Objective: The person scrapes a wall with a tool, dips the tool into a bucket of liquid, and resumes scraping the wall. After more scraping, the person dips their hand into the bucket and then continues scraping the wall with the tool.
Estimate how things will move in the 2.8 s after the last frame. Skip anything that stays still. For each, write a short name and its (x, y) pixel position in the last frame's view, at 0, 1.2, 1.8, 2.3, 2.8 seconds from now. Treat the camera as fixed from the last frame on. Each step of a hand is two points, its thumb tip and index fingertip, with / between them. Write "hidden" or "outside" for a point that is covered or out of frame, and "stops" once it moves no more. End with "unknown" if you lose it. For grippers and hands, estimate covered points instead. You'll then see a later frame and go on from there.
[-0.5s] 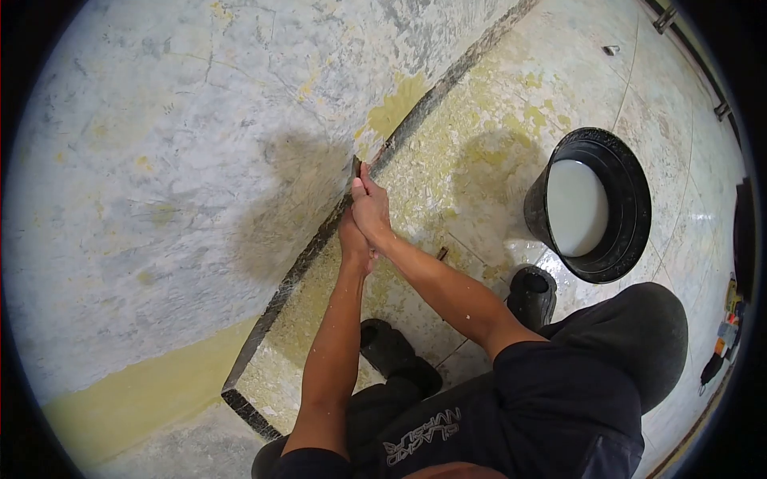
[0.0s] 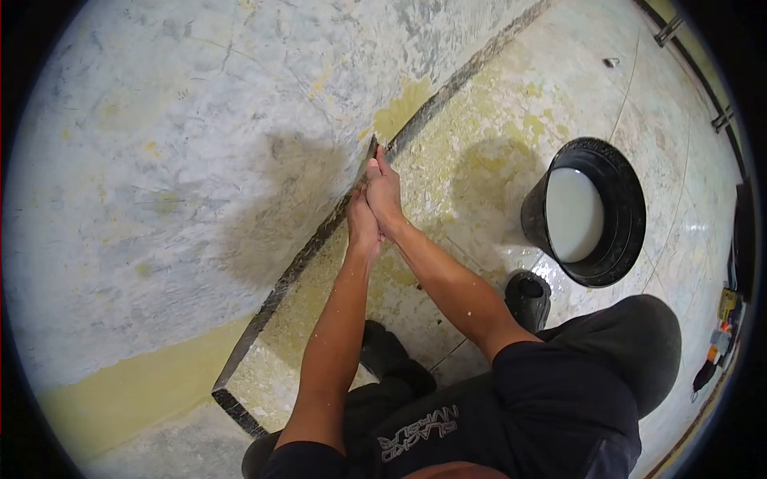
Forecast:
metal paint scraper: (372, 151) (363, 166) (381, 147) (516, 82) (570, 199)
left hand: (365, 187)/(379, 189) (362, 199)/(376, 202) (370, 179)/(389, 185) (488, 126)/(507, 116) (555, 145)/(555, 125)
right hand: (373, 165)/(381, 154) (365, 176)/(369, 165) (377, 158)/(380, 153) (531, 116)/(536, 59) (581, 216)/(577, 210)

